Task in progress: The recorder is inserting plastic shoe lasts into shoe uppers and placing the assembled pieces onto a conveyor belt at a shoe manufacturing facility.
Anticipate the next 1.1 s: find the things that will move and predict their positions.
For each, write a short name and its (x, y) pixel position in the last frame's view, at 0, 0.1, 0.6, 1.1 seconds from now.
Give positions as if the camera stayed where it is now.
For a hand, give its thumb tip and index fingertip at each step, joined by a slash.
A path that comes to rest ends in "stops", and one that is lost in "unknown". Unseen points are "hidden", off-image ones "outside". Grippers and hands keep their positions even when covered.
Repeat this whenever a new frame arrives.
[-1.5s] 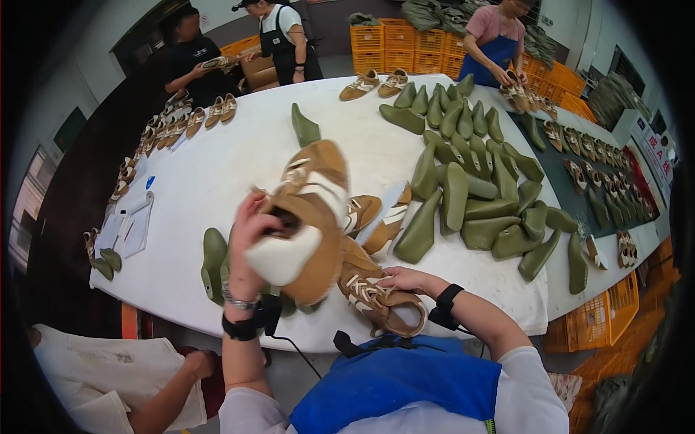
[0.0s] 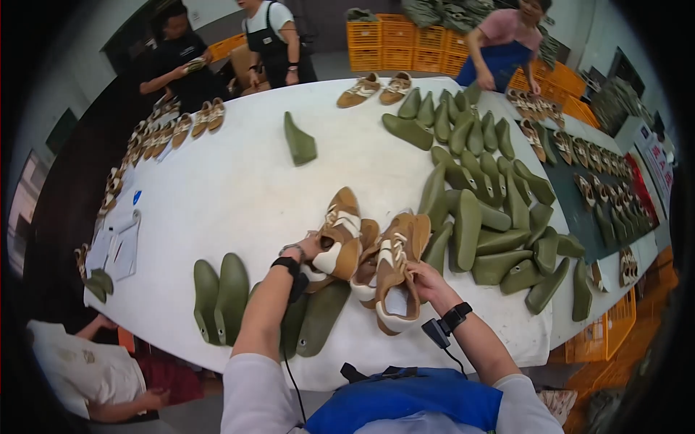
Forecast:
pair of tan and white sneakers: (337, 239) (332, 240) (319, 245) (269, 379)
pair of tan and white sneakers: (390, 273) (390, 274) (421, 271) (324, 332)
left hand: (334, 252)/(325, 243) (325, 251)/(318, 253) (295, 257)/(309, 243) (302, 356)/(317, 341)
right hand: (404, 266)/(397, 261) (404, 265)/(397, 261) (434, 271)/(422, 260) (343, 337)/(338, 314)

